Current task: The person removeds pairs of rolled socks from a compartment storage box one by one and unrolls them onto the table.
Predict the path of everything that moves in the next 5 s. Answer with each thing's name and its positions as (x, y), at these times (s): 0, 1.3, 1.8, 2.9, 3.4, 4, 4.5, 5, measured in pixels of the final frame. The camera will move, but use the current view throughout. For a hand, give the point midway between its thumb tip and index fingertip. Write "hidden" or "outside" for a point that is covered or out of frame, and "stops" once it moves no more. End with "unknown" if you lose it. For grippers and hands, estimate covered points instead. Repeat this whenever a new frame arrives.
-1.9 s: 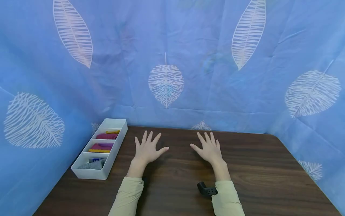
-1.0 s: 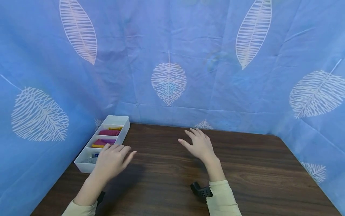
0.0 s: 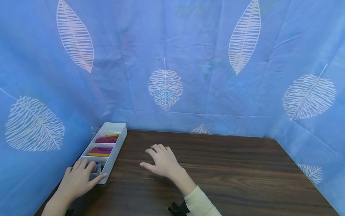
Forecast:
gray sock with blue logo: (99, 167) (99, 167) (94, 165) (90, 161) (95, 154) (114, 150) (145, 145) (170, 146)
gray sock with blue logo: (99, 167) (99, 167) (94, 165) (90, 161) (95, 155) (114, 152) (145, 147) (170, 147)
left hand: (105, 174) (103, 175) (103, 176) (103, 173) (103, 171) (109, 169) stops
right hand: (147, 158) (102, 167) (103, 168) (101, 159) (109, 150) (131, 145) (159, 142) (183, 143)

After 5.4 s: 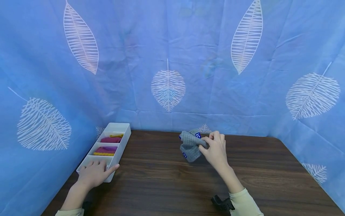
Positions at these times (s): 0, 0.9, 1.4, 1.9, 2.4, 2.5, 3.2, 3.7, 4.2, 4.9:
gray sock with blue logo: (192, 145) (216, 146) (200, 158) (199, 163) (203, 165) (203, 165) (203, 166) (206, 168) (204, 167) (198, 173)
gray sock with blue logo: (192, 146) (216, 147) (200, 158) (199, 164) (203, 166) (203, 166) (203, 168) (206, 170) (204, 168) (198, 174)
left hand: (116, 166) (116, 165) (116, 166) (120, 150) (152, 140) (161, 139) (203, 154) (209, 168) (206, 174) (198, 172)
right hand: (204, 143) (229, 146) (211, 159) (208, 166) (216, 154) (217, 152) (213, 160) (212, 166) (212, 171) (206, 185)

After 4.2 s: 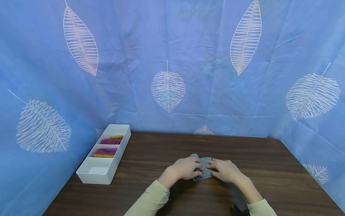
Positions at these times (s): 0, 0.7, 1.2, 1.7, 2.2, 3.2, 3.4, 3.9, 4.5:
gray sock with blue logo: (204, 167) (198, 174) (193, 172) (195, 169) (194, 167) (196, 165) (196, 165) stops
gray sock with blue logo: (204, 168) (198, 174) (193, 172) (195, 170) (194, 167) (196, 166) (196, 165) stops
left hand: (206, 174) (198, 173) (196, 164) (200, 159) (198, 152) (204, 150) stops
right hand: (212, 171) (206, 186) (201, 189) stops

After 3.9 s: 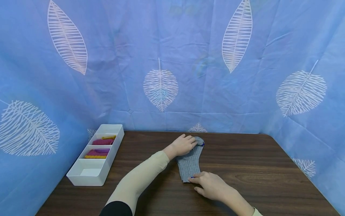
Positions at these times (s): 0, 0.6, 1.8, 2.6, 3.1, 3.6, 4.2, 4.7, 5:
gray sock with blue logo: (190, 161) (190, 161) (206, 165) (213, 170) (219, 172) (219, 170) (219, 170) (228, 169) (235, 167)
gray sock with blue logo: (190, 162) (190, 161) (206, 166) (214, 172) (221, 174) (221, 172) (221, 172) (230, 169) (238, 168)
left hand: (199, 146) (198, 147) (192, 162) (203, 190) (219, 204) (219, 192) (218, 171) (227, 169) (233, 167)
right hand: (195, 186) (196, 186) (227, 174) (224, 161) (221, 159) (226, 161) (230, 181) (238, 180) (245, 180)

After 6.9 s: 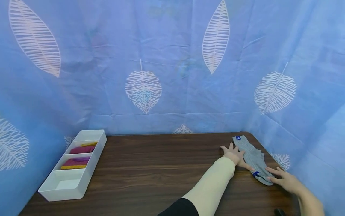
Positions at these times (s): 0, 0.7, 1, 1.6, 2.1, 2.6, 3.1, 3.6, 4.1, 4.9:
gray sock with blue logo: (254, 158) (254, 157) (254, 157) (252, 155) (250, 154) (246, 155) (239, 161) (238, 162) stops
left hand: (254, 160) (246, 148) (246, 148) (244, 144) (238, 141) (235, 143) (228, 149) (225, 152) (219, 151) (194, 158)
right hand: (270, 172) (272, 176) (271, 178) (269, 171) (265, 169) (259, 177) (252, 181) (252, 183) (253, 177) (228, 167)

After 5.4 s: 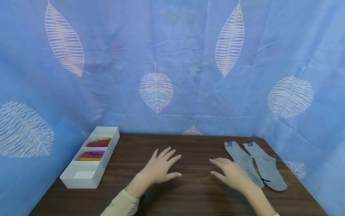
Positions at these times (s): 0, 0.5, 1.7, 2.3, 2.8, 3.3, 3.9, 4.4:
right hand: (214, 166) (195, 165) (154, 168) (134, 168) (120, 164) (105, 155) (101, 156) (101, 157)

